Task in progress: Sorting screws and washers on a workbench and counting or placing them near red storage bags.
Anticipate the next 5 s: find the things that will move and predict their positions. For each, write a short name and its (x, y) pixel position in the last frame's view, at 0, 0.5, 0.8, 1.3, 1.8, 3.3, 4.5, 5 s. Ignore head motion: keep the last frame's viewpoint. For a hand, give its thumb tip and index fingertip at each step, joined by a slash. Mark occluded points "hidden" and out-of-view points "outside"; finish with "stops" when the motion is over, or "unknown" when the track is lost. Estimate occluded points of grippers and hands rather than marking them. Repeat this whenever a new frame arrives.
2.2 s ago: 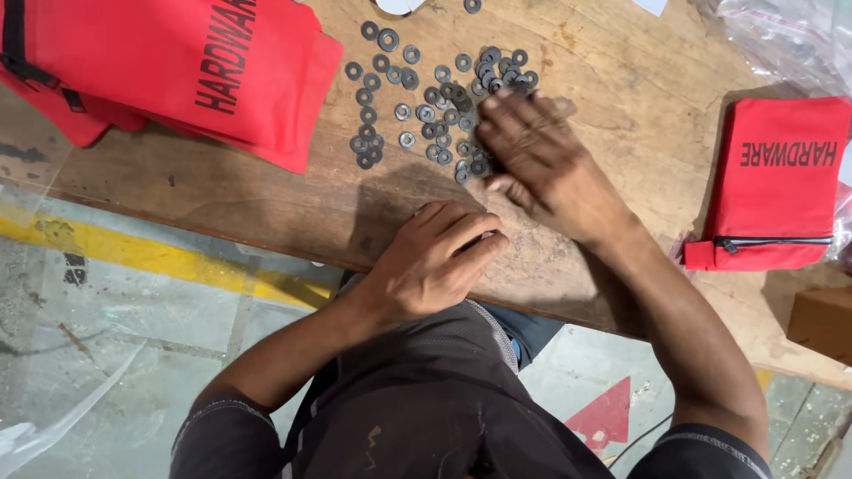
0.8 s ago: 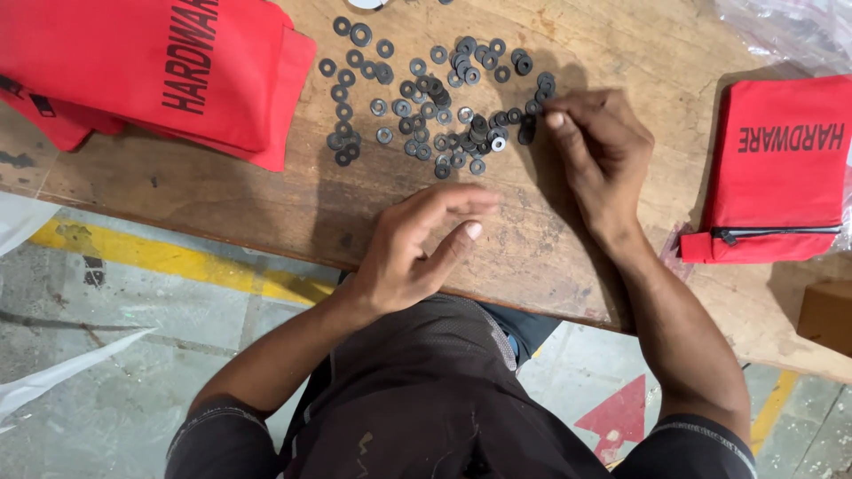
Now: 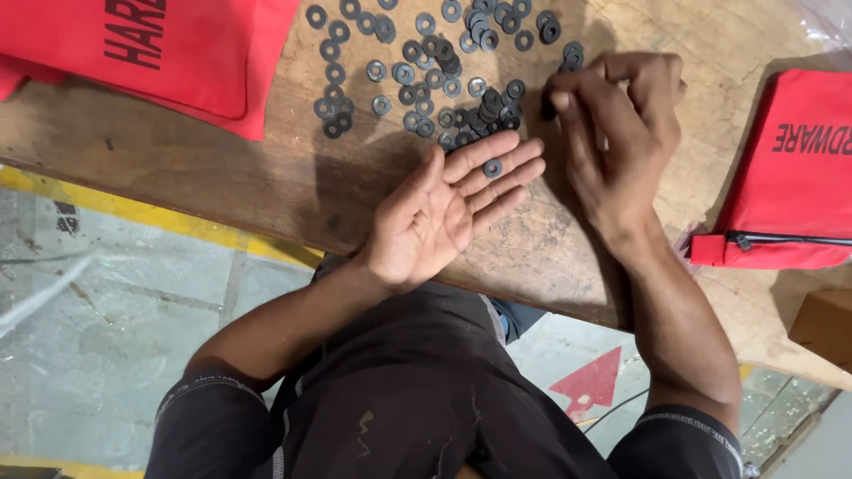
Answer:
gray metal washer: (493, 168) (486, 168) (480, 169) (475, 166) (476, 163) (443, 161) (419, 156) (420, 155)
shiny metal washer: hidden (506, 162) (499, 163) (494, 159) (495, 156) (461, 150) (437, 143) (436, 144)
gray metal washer: hidden hidden hidden hidden (479, 182) (450, 178) (427, 173) (427, 174)
left hand: (430, 147)/(517, 135) (423, 148)/(510, 135) (416, 150)/(505, 133) (406, 148)/(499, 133) (403, 144)/(497, 129) (357, 155)/(455, 129) (331, 154)/(432, 125) (336, 155)/(430, 123)
right hand: (557, 95)/(558, 88) (567, 137)/(561, 123) (553, 98)/(553, 81) (544, 121)/(548, 113) (537, 160)/(555, 161) (507, 171)/(505, 165) (530, 114)/(534, 110) (484, 192)/(484, 175)

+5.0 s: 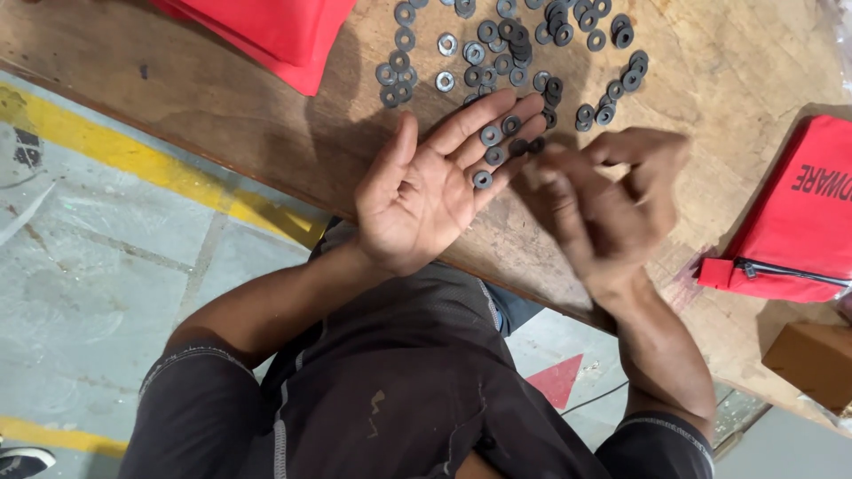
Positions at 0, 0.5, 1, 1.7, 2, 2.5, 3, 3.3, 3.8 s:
gray metal washer: (491, 134) (503, 136) (498, 127) (497, 131) (501, 135) (503, 135) (502, 136) (473, 134) (471, 133)
shiny metal washer: (511, 125) (525, 127) (518, 116) (519, 121) (522, 123) (525, 124) (523, 124) (493, 120) (492, 120)
gray metal washer: (482, 180) (488, 182) (549, 151) stops
gray metal washer: hidden hidden hidden hidden (507, 182) (511, 172) (505, 179) (481, 176) (479, 175)
left hand: (401, 117)/(506, 102) (413, 113)/(520, 105) (401, 113)/(511, 93) (404, 116)/(514, 98) (409, 118)/(518, 100) (411, 118)/(517, 102) (411, 120)/(518, 102) (385, 131)/(482, 97) (380, 128)/(483, 99)
right hand: (539, 184)/(544, 167) (519, 195)/(503, 184) (591, 158)/(603, 141) (600, 110)/(599, 93) (520, 200)/(522, 175) (575, 143)/(588, 134) (544, 190)/(535, 173) (604, 108)/(604, 86) (561, 103)/(571, 98)

